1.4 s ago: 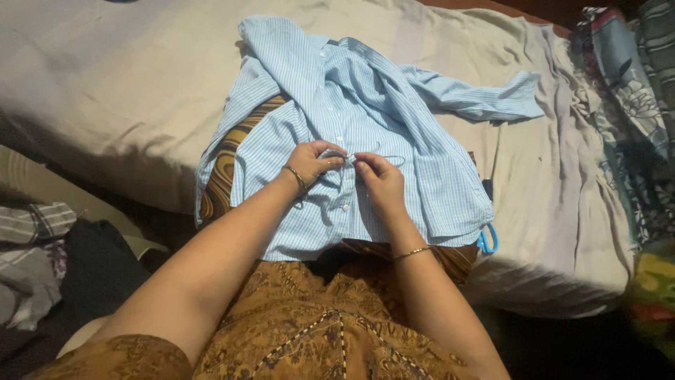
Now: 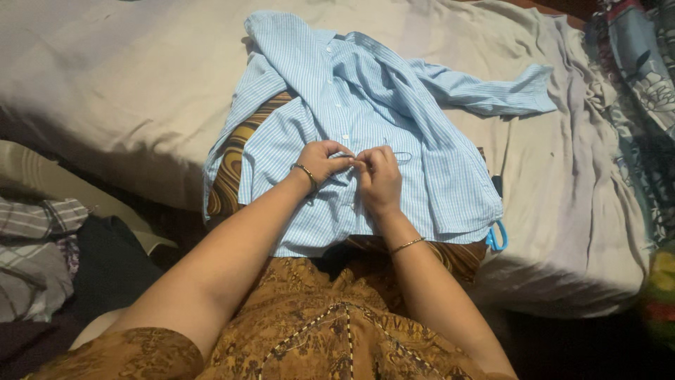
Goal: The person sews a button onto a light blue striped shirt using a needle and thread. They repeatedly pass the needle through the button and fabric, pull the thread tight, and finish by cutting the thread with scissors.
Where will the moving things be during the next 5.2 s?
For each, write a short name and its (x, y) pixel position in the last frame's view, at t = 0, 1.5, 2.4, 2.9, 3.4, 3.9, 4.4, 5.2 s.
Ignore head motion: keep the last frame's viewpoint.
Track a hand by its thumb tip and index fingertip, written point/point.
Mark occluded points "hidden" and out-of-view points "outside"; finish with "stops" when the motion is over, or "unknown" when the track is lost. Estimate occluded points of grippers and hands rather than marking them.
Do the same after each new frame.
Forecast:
sewing needle with dark thread: (356, 160) (378, 156) (357, 169) (354, 168) (352, 167) (359, 159) (368, 158) (487, 158)
right hand: (356, 161)/(361, 161) (381, 155)/(379, 148) (361, 174)/(362, 170) (359, 173)/(360, 169) (354, 174)/(357, 166) (360, 159)/(362, 154) (371, 144)/(369, 150) (509, 154)/(512, 153)

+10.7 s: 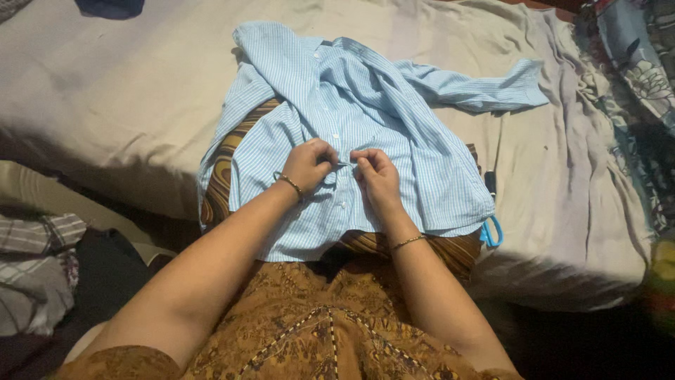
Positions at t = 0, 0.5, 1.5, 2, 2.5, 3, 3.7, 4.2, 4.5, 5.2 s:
sewing needle with dark thread: (349, 161) (347, 160) (356, 166) (383, 143) (374, 149) (364, 163) (363, 163) (360, 163) stops
left hand: (330, 166)/(332, 161) (339, 154)/(338, 155) (344, 143)/(346, 139) (353, 151)/(356, 134) (351, 164)/(358, 160) (352, 155)/(348, 151) (355, 160)/(356, 148) (355, 161)/(356, 150) (355, 166)/(357, 157) (356, 165)/(352, 138)
right hand: (360, 160)/(357, 155) (348, 161)/(348, 158) (363, 165)/(363, 162) (400, 144)/(400, 139) (387, 144)/(388, 138) (372, 164)/(372, 161) (367, 166)/(372, 163) (363, 168)/(362, 167) (364, 167)/(363, 168) (359, 164)/(365, 157)

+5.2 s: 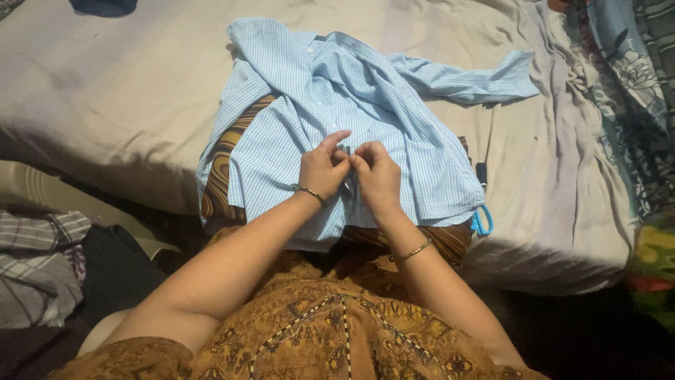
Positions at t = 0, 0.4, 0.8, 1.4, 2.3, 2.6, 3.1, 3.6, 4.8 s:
sewing needle with dark thread: (351, 156) (351, 156) (348, 157) (351, 157) (358, 146) (369, 132) (355, 150) (428, 114) (492, 143)
left hand: (351, 158)/(347, 132) (351, 160)/(339, 130) (348, 162)/(342, 127) (348, 165)/(335, 129) (351, 165)/(342, 121) (351, 173)/(346, 127) (348, 173)/(346, 124) (347, 184)/(351, 134) (326, 183)/(346, 176)
right hand: (354, 157)/(360, 151) (357, 161)/(359, 156) (350, 158)/(355, 156) (356, 162)/(357, 156) (362, 149)/(364, 146) (368, 136)/(369, 132) (359, 150)/(359, 149) (447, 109)/(440, 114) (521, 129)/(514, 132)

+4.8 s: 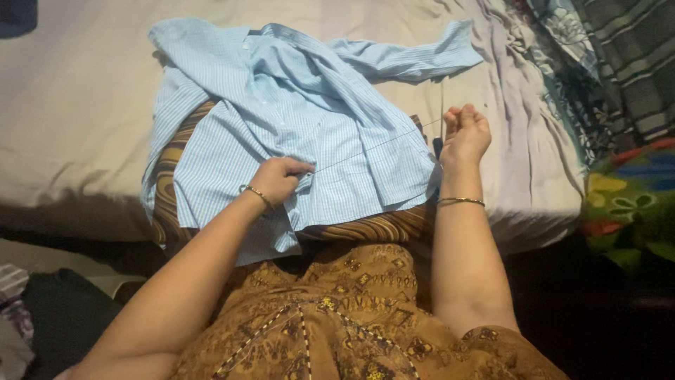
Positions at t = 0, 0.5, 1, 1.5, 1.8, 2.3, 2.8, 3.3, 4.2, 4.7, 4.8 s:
sewing needle with dark thread: (445, 116) (414, 126) stops
blue-handled scissors: (437, 196) (437, 196) (439, 185) (422, 179) (353, 215) (347, 206) (344, 207) (346, 211) (469, 172) (467, 180) (467, 180)
left hand: (291, 181)/(310, 170) (306, 181)/(310, 170) (302, 157)/(302, 145) (308, 157)/(307, 148) (305, 158)/(304, 149) (307, 160)/(306, 151) (308, 161)/(304, 144) (307, 162)/(297, 135) (282, 138)/(277, 141) (304, 155)/(286, 122) (304, 153)/(287, 121)
right hand: (471, 98)/(465, 102) (462, 152)/(464, 150) (440, 187)/(447, 185) (442, 192)/(434, 196) (379, 230)/(382, 238) (364, 226)/(368, 231) (358, 231)/(361, 229) (355, 235)/(357, 234) (461, 173)/(473, 167) (329, 156)/(344, 128) (331, 155)/(344, 128)

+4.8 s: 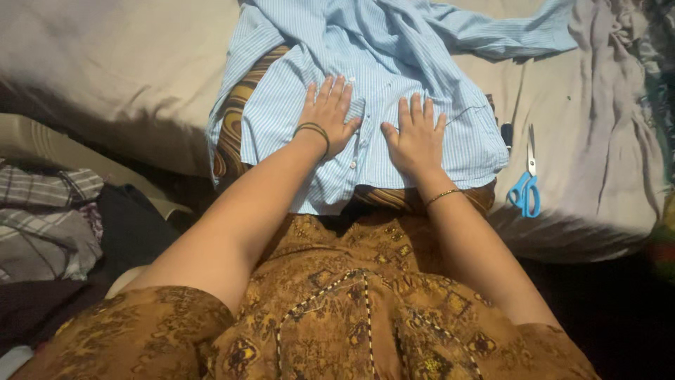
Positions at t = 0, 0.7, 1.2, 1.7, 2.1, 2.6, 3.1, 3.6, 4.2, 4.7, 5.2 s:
sewing needle with dark thread: (484, 107) (484, 107) (484, 107) (484, 107) (472, 112) (554, 120) hidden hidden hidden hidden hidden
left hand: (358, 120)/(347, 83) (356, 118)/(348, 81) (336, 97)/(337, 78) (381, 55)/(383, 48) (367, 92)/(379, 72) (381, 133)/(384, 109) (368, 122)/(372, 96) (375, 129)/(374, 96) (371, 112)/(371, 107) (380, 125)/(374, 121) (374, 108)/(364, 97)
right hand: (385, 126)/(404, 100) (385, 124)/(406, 96) (398, 124)/(401, 125) (386, 143)/(383, 142) (466, 117)/(464, 114) (549, 119)/(556, 121) (490, 119)/(506, 113) (430, 140)/(430, 139) (376, 148)/(387, 144) (396, 138)/(395, 144) (406, 137)/(404, 139)

